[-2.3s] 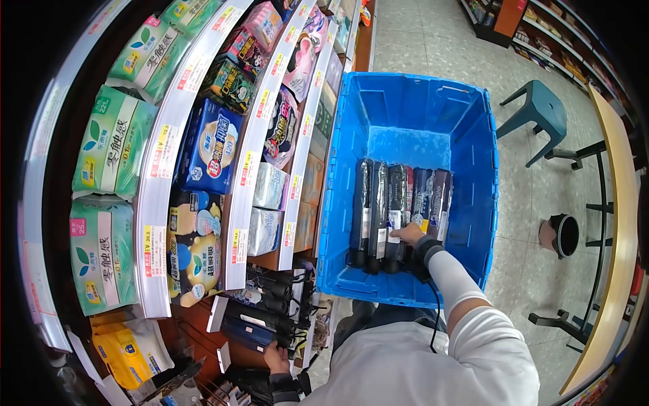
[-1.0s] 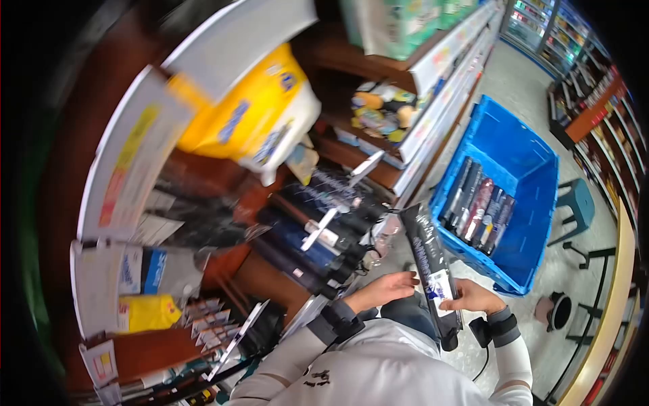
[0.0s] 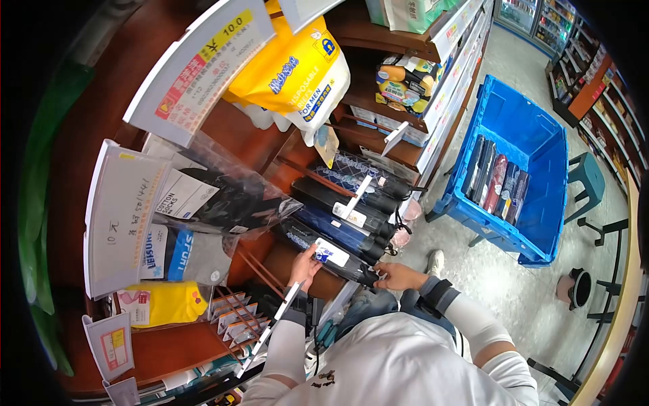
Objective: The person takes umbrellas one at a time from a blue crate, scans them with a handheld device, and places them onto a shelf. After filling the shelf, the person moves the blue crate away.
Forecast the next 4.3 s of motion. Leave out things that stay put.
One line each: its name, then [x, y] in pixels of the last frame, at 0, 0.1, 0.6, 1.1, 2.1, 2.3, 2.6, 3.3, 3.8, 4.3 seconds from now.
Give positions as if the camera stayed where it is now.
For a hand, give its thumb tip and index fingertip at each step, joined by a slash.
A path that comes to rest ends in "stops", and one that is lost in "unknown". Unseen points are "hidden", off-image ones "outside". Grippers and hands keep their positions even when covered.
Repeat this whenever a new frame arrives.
black folded umbrella with white label: [485, 174] [485, 174] [485, 174] [485, 174] [485, 174] [485, 174] [485, 174] [486, 173] [492, 172] [511, 163]
left hand: [314, 245]/[317, 246] [314, 244]/[318, 244] [318, 246]/[317, 248] [320, 249]/[315, 244] [323, 260]/[306, 253] [323, 265]/[307, 258] [327, 278]/[308, 274] [354, 265]/[335, 258] [350, 268]/[331, 260] [357, 258]/[349, 240]
right hand: [376, 285]/[375, 269] [374, 286]/[374, 270] [369, 277]/[372, 263] [364, 274]/[370, 260] [497, 177]/[496, 177] [503, 180]/[505, 183] [489, 199]/[493, 203] [476, 188]/[486, 190] [484, 184]/[486, 191] [512, 167]/[508, 172]

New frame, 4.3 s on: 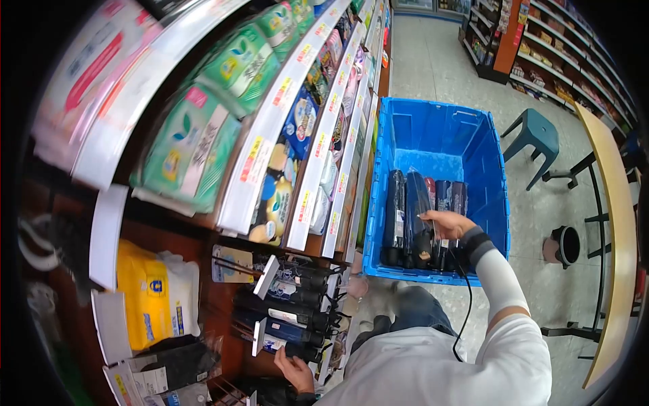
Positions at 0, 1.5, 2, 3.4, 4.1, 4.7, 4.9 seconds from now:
black folded umbrella with white label: [419, 215] [332, 389] [302, 392] [274, 366] [278, 360] stops
left hand: [294, 358]/[281, 348] [318, 377]/[324, 373] [289, 383]/[294, 379] [266, 356]/[269, 355] [274, 363]/[271, 361] [276, 367]/[266, 364] [279, 371]/[268, 374]
right hand: [422, 218]/[420, 223] [405, 397]/[386, 381] [360, 393]/[344, 385] [313, 380]/[312, 375] [325, 377]/[324, 370] [378, 278]/[378, 268] [411, 223]/[410, 222]

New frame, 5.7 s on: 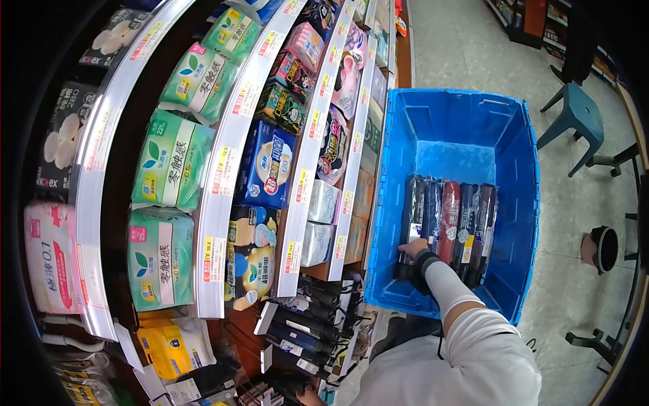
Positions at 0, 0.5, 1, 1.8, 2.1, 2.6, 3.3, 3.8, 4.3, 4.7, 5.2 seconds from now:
black folded umbrella in clear wrap: [412, 223] [412, 225] [436, 274] [314, 380] [293, 378] [292, 368] [293, 363] stops
left hand: [306, 385]/[296, 386] [313, 383]/[299, 383] [315, 369]/[305, 362] [312, 381]/[315, 374] [290, 371]/[291, 368] [282, 361]/[283, 358] [288, 361]/[284, 357] [291, 368]/[279, 364] [302, 358]/[289, 352] [320, 354]/[306, 346] [330, 339]/[317, 328]
right hand: [399, 247]/[414, 245] [402, 242]/[410, 245] [444, 295]/[447, 295] [342, 397]/[351, 381] [311, 391]/[315, 372] [326, 382]/[323, 372] [324, 378]/[325, 367] [349, 368]/[351, 358] [411, 295]/[414, 281] [483, 242]/[490, 241] [472, 255]/[487, 255]

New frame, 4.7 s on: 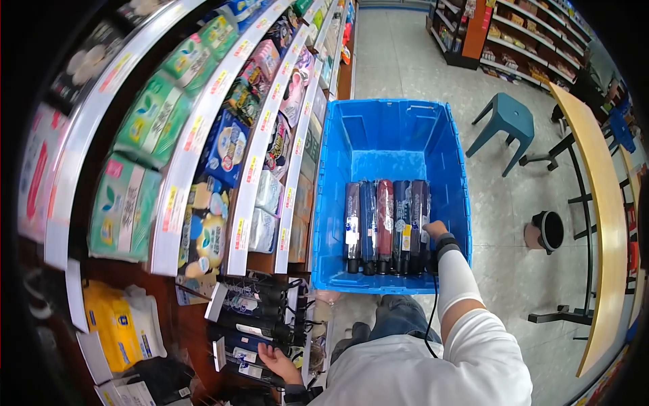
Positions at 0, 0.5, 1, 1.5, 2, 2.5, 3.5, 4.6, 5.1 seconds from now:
dark purple folded umbrella: [420, 218] [419, 220] [420, 218] [418, 213] [355, 285] [281, 365] [256, 394] [251, 385] [250, 384]
left hand: [275, 351]/[260, 344] [283, 331]/[268, 321] [286, 318]/[273, 306] [287, 322]/[275, 312] [318, 336]/[314, 321] [289, 375]/[293, 368] [252, 396]/[254, 391] [254, 390]/[250, 385] [252, 392]/[246, 383]
right hand: [420, 227]/[427, 228] [412, 243]/[427, 242] [412, 240]/[425, 241] [413, 209]/[414, 217] [377, 323]/[373, 313] [322, 392]/[326, 372] outside/[289, 393] [287, 403]/[284, 393] [293, 401]/[284, 390]

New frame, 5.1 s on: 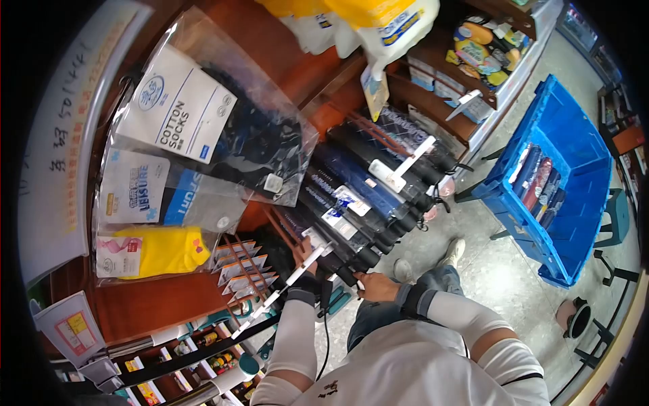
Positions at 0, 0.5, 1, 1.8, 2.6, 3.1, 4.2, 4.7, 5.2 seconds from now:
navy folded umbrella with yellow label: [546, 197] [546, 197] [546, 197] [548, 198] [575, 186] [502, 256] [315, 243] [315, 240] [320, 236]
left hand: [305, 254]/[305, 239] [319, 248]/[303, 240] [402, 247]/[402, 228] [472, 223]/[472, 214] [464, 228]/[465, 217] [451, 266]/[453, 250] [307, 236]/[303, 234] [310, 237]/[296, 233] [320, 243]/[311, 236]
right hand: [361, 292]/[356, 273] [443, 267]/[443, 253] [576, 193]/[572, 192] [533, 208]/[536, 216] [572, 192]/[568, 198] [516, 292]/[513, 276] [357, 292]/[361, 266] [354, 282]/[357, 264] [358, 283]/[358, 263]

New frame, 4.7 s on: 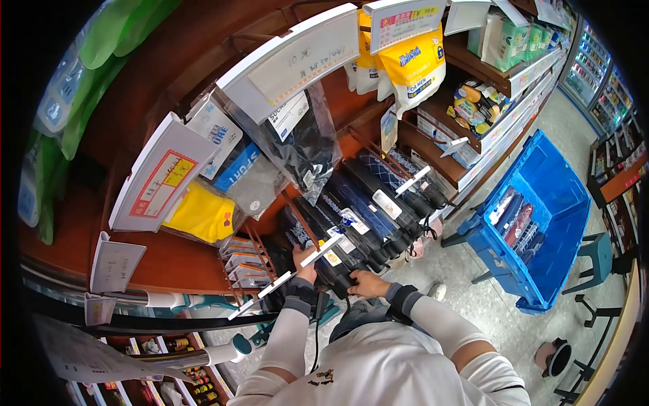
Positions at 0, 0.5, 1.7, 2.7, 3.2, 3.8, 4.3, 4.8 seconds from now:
dark red folded umbrella: [518, 225] [518, 225] [518, 225] [521, 227] [551, 213] [513, 246] [478, 258] [451, 268]
left hand: [314, 246]/[300, 244] [321, 253]/[315, 246] [361, 254]/[347, 241] [389, 258]/[377, 245] [413, 254]/[414, 239] [509, 253]/[509, 254] [470, 260]/[473, 258] [445, 267]/[449, 263]
right hand: [348, 291]/[351, 277] [351, 291]/[353, 275] [524, 248]/[526, 252] [509, 237]/[510, 243] [546, 216]/[542, 219] [502, 280]/[506, 273] [480, 322]/[489, 304] [473, 325]/[477, 313]

